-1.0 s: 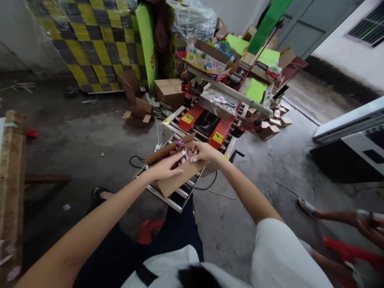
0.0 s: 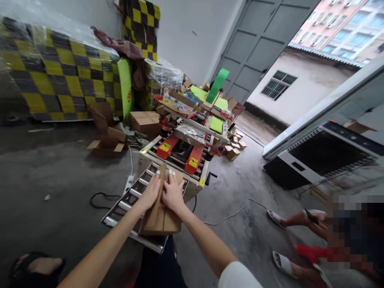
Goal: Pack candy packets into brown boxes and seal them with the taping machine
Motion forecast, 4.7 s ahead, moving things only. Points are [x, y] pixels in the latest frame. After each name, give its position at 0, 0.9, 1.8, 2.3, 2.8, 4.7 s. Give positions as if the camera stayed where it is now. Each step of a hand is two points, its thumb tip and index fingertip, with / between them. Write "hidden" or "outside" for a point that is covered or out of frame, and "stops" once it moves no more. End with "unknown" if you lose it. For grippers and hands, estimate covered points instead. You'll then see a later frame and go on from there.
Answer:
brown cardboard box of candy: [163, 202] [179, 163] hidden hidden hidden hidden
brown cardboard box of candy: hidden hidden hidden [1, 264] [158, 197] [165, 194]
left hand: [160, 180]/[162, 174] [132, 227]/[135, 214] unknown
right hand: [162, 189]/[160, 176] [167, 170]/[174, 156] unknown

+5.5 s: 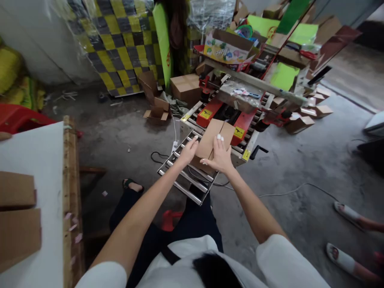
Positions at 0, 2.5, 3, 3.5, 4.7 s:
brown cardboard box of candy: hidden hidden [143, 183] [201, 169] [206, 165]

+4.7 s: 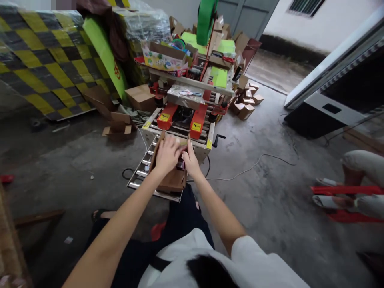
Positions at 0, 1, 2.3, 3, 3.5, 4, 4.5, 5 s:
brown cardboard box of candy: [171, 164] [173, 166] [175, 133] hidden hidden hidden hidden hidden
brown cardboard box of candy: hidden hidden hidden hidden [96, 203] [171, 164] stops
left hand: [178, 151]/[178, 141] [159, 145]/[165, 143] [131, 184]/[122, 175] unknown
right hand: [182, 152]/[186, 140] [170, 163]/[168, 150] [171, 139]/[172, 117] [54, 273]/[60, 254] unknown

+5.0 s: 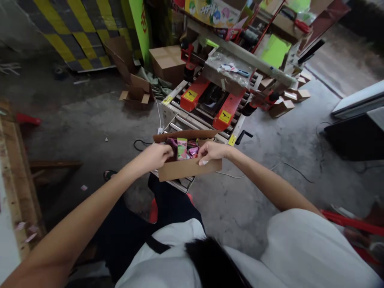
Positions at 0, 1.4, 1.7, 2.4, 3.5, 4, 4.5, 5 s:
brown cardboard box of candy: [188, 155] [188, 154] [186, 153] [197, 154] hidden hidden hidden hidden
brown cardboard box of candy: outside outside outside outside outside [0, 231] [185, 156] [190, 159]
left hand: [169, 153]/[172, 155] [189, 166]/[188, 147] [183, 144]/[183, 139] [194, 149]/[191, 135] unknown
right hand: [199, 166]/[201, 162] [189, 162]/[185, 150] [195, 147]/[197, 133] [188, 169]/[196, 146] [44, 227]/[51, 207] unknown

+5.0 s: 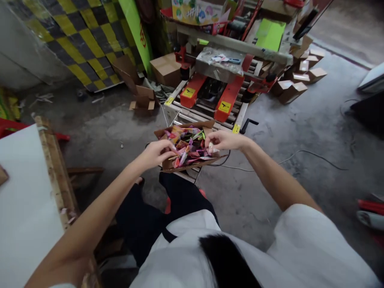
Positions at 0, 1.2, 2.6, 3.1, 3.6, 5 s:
brown cardboard box of candy: [189, 146] [189, 144] [199, 146] [196, 122] [191, 119] hidden
brown cardboard box of candy: [3, 174] [3, 174] [3, 174] [3, 174] [3, 174] [184, 158]
left hand: [174, 153]/[172, 154] [194, 165]/[190, 144] [194, 153]/[185, 136] [188, 141]/[181, 129] outside [204, 156]/[209, 153]
right hand: [209, 152]/[209, 147] [198, 134]/[193, 123] [199, 130]/[200, 117] [190, 145]/[195, 122] [173, 156]/[170, 142] unknown

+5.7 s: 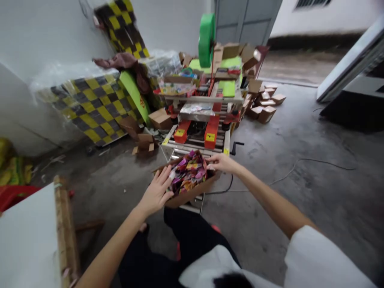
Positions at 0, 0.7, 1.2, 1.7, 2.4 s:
left hand: [169, 190]/[170, 171] [183, 193]/[187, 174] [195, 177]/[192, 168] [181, 158]/[184, 155] [187, 161]/[187, 155]
right hand: [204, 168]/[202, 164] [194, 183]/[200, 179] [196, 165]/[196, 156] [195, 167]/[195, 156] [186, 184]/[188, 166]

